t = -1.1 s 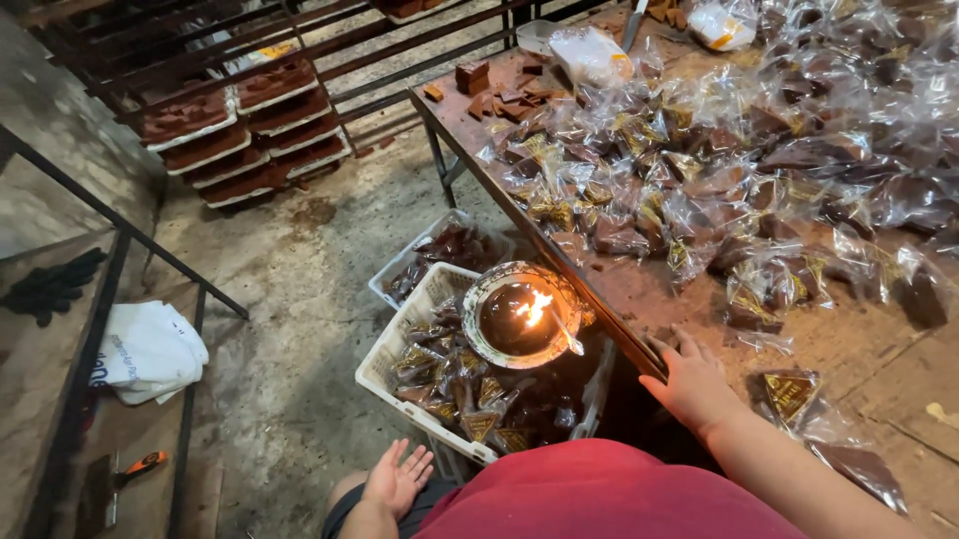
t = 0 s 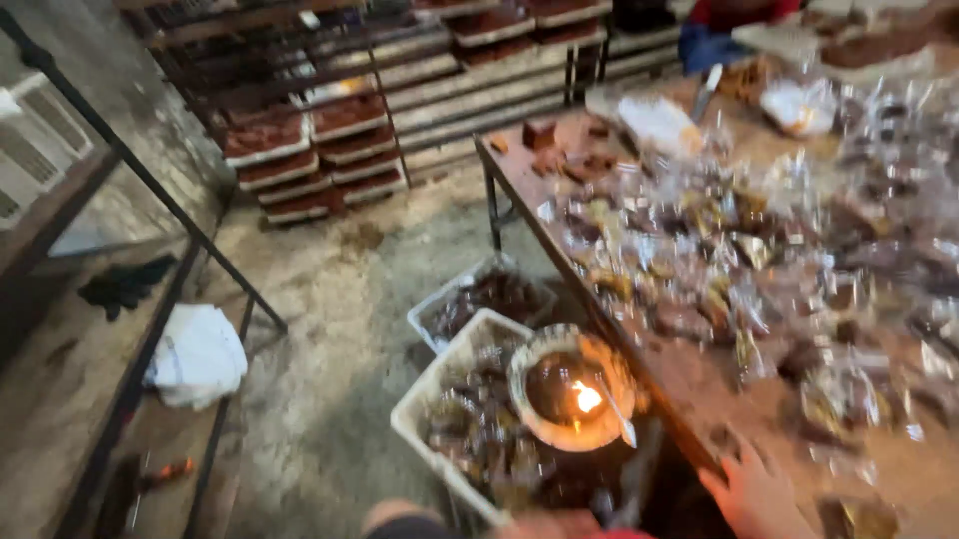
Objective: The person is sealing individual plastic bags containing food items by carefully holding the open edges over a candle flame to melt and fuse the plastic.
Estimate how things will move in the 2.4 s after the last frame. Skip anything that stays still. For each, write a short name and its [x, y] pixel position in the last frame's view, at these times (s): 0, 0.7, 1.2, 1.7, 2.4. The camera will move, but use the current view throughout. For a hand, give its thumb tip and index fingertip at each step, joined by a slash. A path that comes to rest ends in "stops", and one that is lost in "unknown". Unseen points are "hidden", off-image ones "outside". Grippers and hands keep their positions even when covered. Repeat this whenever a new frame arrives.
clear plastic bag of brown food with a gold label: [754, 350] [754, 350] [754, 350] [763, 366] [579, 468]
right hand: [700, 472]/[714, 452] [707, 484]/[711, 459] [704, 476]/[713, 448] [776, 396]/[781, 381] [623, 446]/[612, 453]

